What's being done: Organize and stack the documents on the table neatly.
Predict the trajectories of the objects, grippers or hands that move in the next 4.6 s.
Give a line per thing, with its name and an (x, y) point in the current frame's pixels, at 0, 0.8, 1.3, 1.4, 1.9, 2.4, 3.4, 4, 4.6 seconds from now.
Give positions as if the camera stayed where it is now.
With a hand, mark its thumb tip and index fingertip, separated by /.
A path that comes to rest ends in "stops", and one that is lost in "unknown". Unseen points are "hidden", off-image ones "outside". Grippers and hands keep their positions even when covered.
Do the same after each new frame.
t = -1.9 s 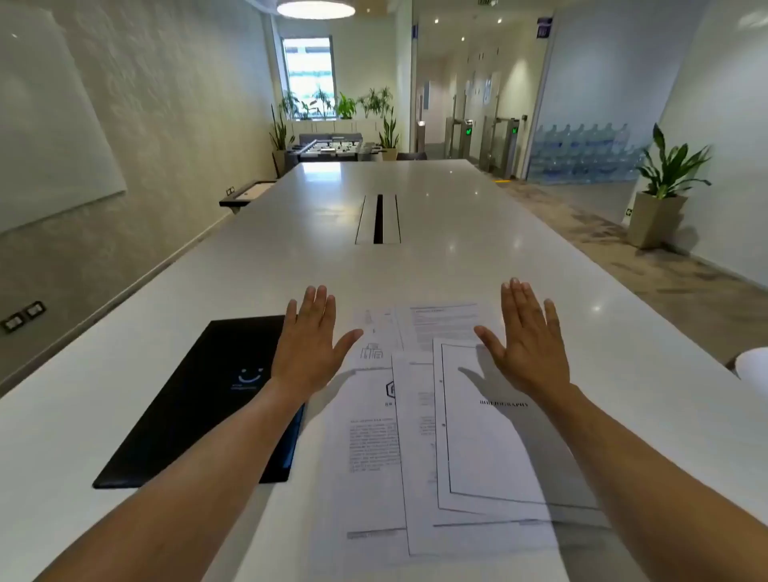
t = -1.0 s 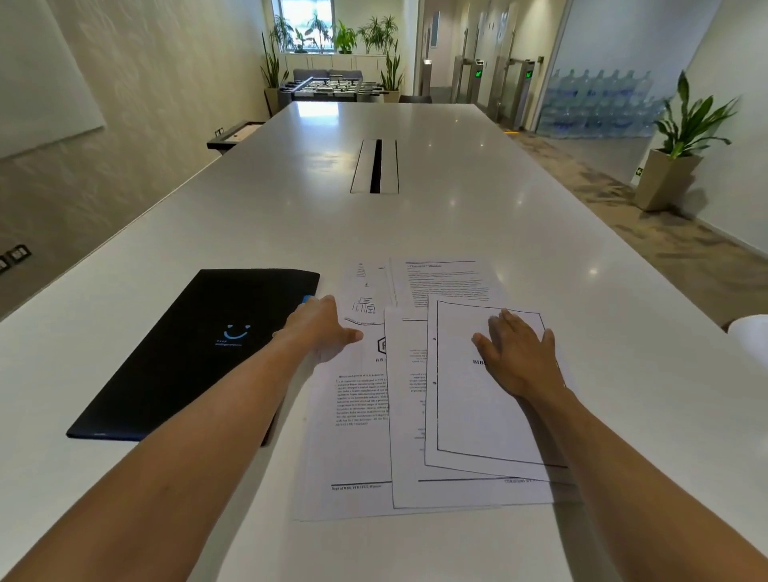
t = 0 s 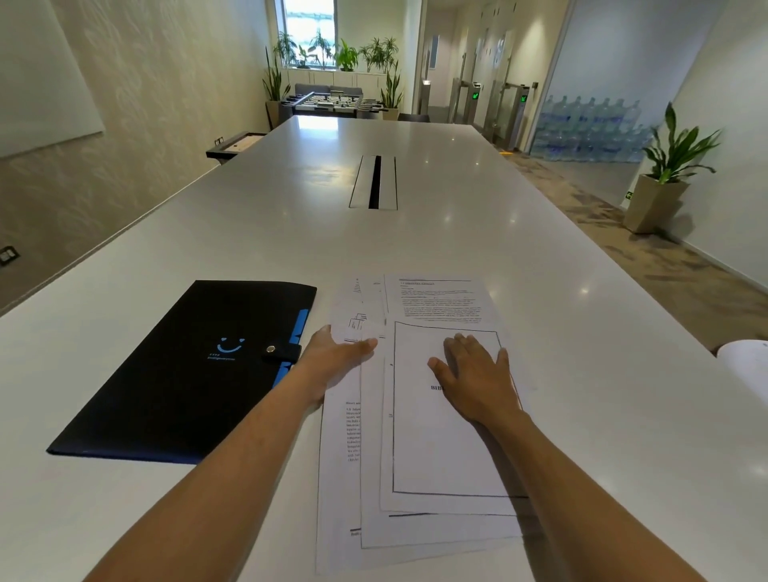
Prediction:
stack of white printed documents: (420, 420) (419, 378) (437, 224) (433, 231) (418, 279) (418, 276) (449, 345) (426, 349) (428, 347)
left hand: (376, 344)/(355, 328) (369, 320)/(360, 283) (368, 164)/(345, 123) (370, 176)/(351, 135) (381, 263)/(360, 234) (380, 275)/(365, 255) (365, 319)/(330, 307) (371, 315)/(349, 316) (361, 311)/(365, 315)
right hand: (436, 357)/(449, 334) (471, 312)/(470, 313) (507, 217)/(525, 191) (497, 229)/(530, 195) (470, 312)/(484, 281) (454, 302)/(465, 274) (508, 340)/(516, 333) (475, 342)/(485, 333) (481, 345)/(486, 340)

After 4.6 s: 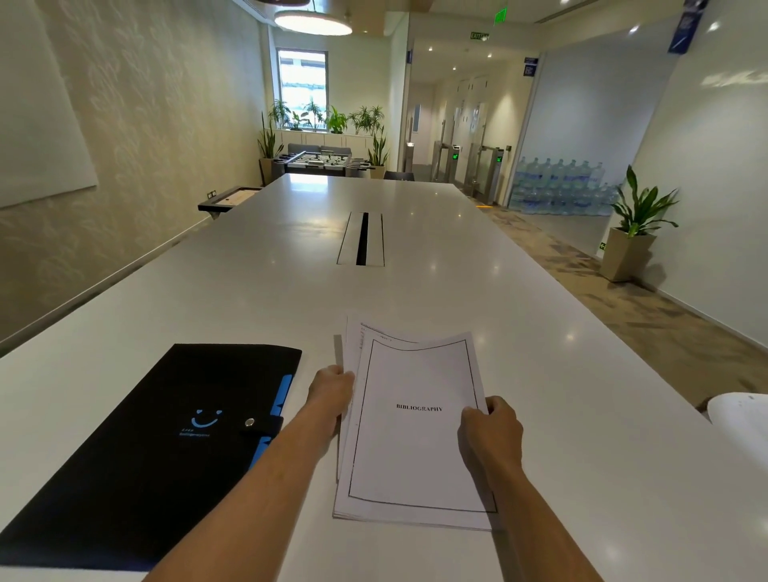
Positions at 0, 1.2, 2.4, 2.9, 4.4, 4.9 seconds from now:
stack of white printed documents: (418, 418) (420, 368) (412, 347) (407, 328) (416, 349) (411, 365)
left hand: (347, 377)/(351, 381) (371, 336)/(366, 320) (367, 332)/(368, 325) (366, 326)/(354, 329) (344, 342)/(330, 325) (340, 369)/(329, 350)
right hand: (472, 413)/(477, 407) (485, 363)/(496, 348) (471, 373)/(469, 361) (465, 380)/(509, 365) (493, 355)/(515, 330) (488, 376)/(493, 358)

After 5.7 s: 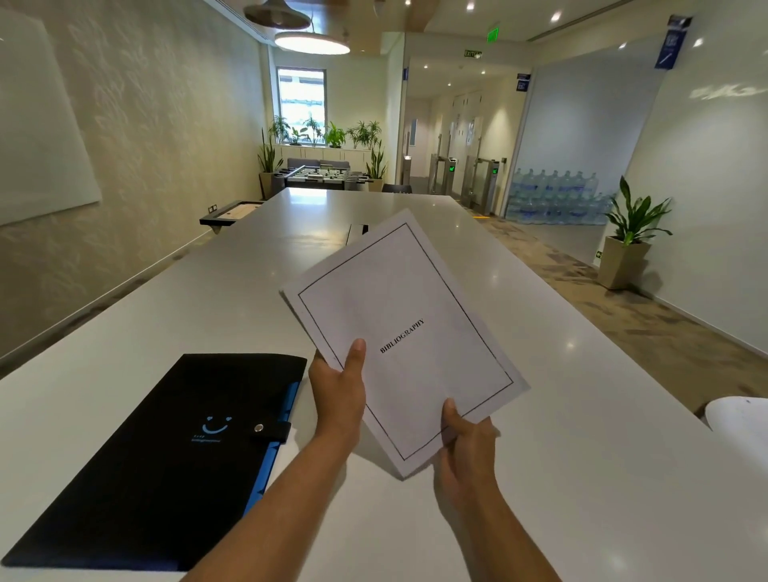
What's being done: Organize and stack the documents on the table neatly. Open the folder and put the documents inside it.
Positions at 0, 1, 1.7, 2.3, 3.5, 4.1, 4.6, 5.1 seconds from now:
stack of white printed documents: (403, 338) (420, 357) (409, 392) (398, 434) (388, 440) stops
left hand: (360, 340)/(344, 338) (381, 366)/(377, 350) (362, 369)/(344, 350) (357, 416)/(338, 382) (245, 421)/(255, 394) (243, 417)/(249, 391) (277, 423)/(262, 396) (284, 412)/(286, 399)
right hand: (443, 401)/(459, 379) (459, 375)/(470, 349) (461, 396)/(463, 373) (448, 439)/(453, 428) (260, 432)/(274, 425) (259, 442)/(260, 426) (283, 424)/(293, 394) (301, 420)/(302, 404)

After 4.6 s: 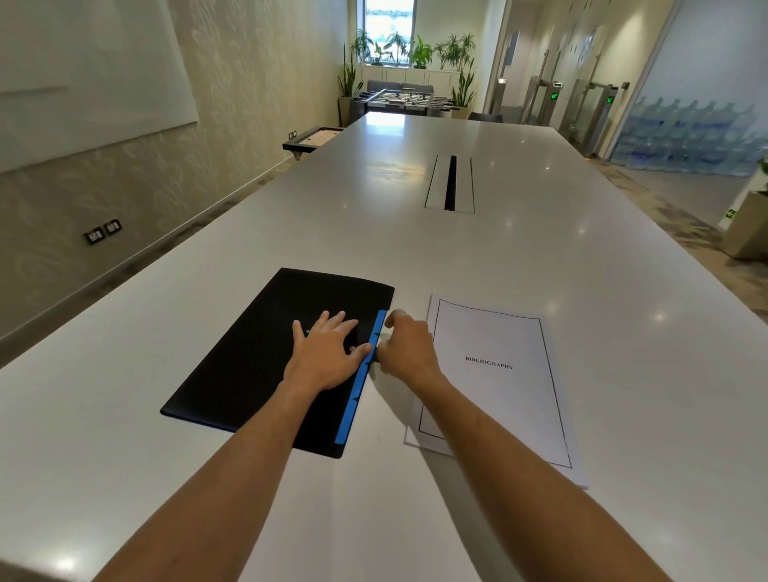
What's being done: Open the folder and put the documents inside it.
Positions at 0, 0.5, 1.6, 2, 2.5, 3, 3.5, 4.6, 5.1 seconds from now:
stack of white printed documents: (492, 376) (492, 376) (492, 376) (492, 376) (495, 377) (495, 376) (494, 380) (525, 333) (476, 353)
black and blue smiley folder: (286, 355) (290, 346) (324, 343) (317, 341) (325, 342) (327, 343) (328, 342) (329, 338) (362, 352)
left hand: (369, 342)/(354, 316) (378, 333)/(381, 321) (351, 298)/(352, 251) (375, 325)/(375, 317) (424, 367)/(386, 347) (418, 370)/(390, 342) (418, 371)/(390, 344) (388, 322)/(389, 319) (416, 324)/(415, 323)
right hand: (375, 344)/(385, 318) (392, 343)/(394, 328) (416, 333)/(417, 318) (480, 348)/(494, 341) (522, 360)/(558, 367) (535, 364)/(554, 382) (526, 352)/(570, 352) (575, 347)/(581, 316) (512, 339)/(513, 314)

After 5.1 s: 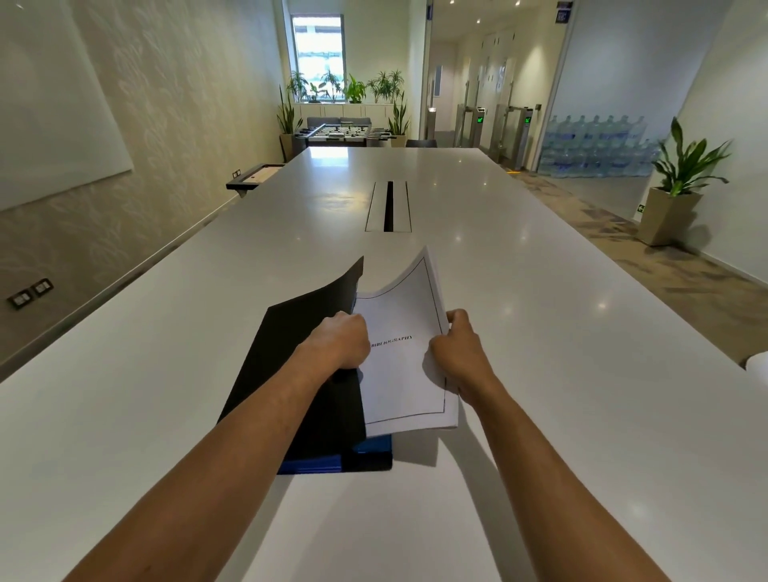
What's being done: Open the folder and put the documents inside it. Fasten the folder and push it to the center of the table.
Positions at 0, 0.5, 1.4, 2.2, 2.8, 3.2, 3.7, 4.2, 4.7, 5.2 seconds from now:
stack of white printed documents: (398, 354) (409, 355) (440, 348) hidden hidden hidden hidden hidden hidden hidden
black and blue smiley folder: (306, 372) (324, 375) (360, 389) (367, 387) (364, 386) (364, 387) (368, 386) (376, 385) (393, 315) (386, 270)
left hand: (356, 339)/(355, 339) (379, 338)/(379, 336) (428, 353)/(426, 348) (420, 373)/(415, 357) (418, 375)/(422, 367) (418, 375)/(421, 367) (377, 359)/(377, 347) (341, 356)/(313, 337) (344, 308)/(337, 299) (348, 273)/(347, 265)
right hand: (440, 340)/(439, 317) (431, 342)/(429, 323) (429, 354)/(437, 335) (428, 370)/(426, 361) (425, 374)/(418, 374) (422, 374)/(419, 377) (430, 380)/(448, 364) (425, 377)/(444, 379) (441, 325)/(456, 313) (420, 276)/(434, 272)

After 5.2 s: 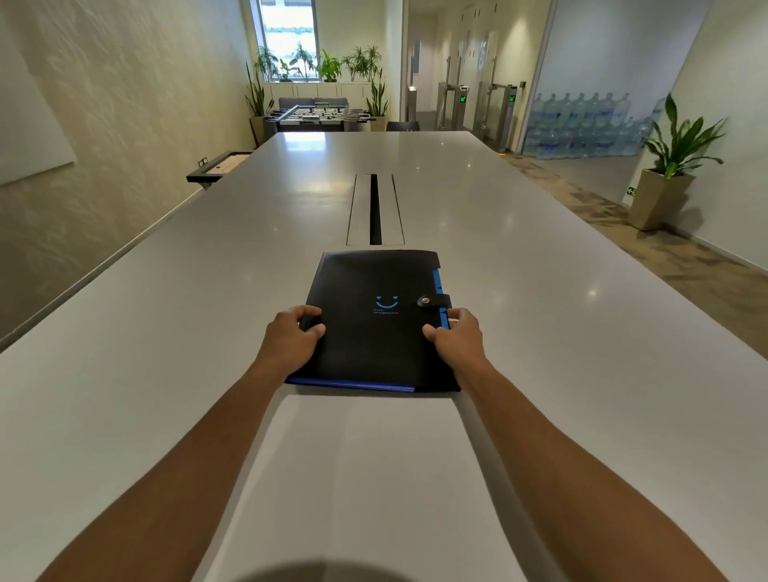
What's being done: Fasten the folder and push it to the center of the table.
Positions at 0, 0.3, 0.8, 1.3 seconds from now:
black and blue smiley folder: (377, 317) (376, 304) (372, 294) (373, 291)
left hand: (322, 326)/(321, 311) (326, 313)/(322, 301) (324, 301)/(320, 295) (342, 312)/(333, 305)
right hand: (424, 324)/(442, 314) (421, 311)/(433, 299) (417, 299)/(428, 293) (402, 315)/(413, 302)

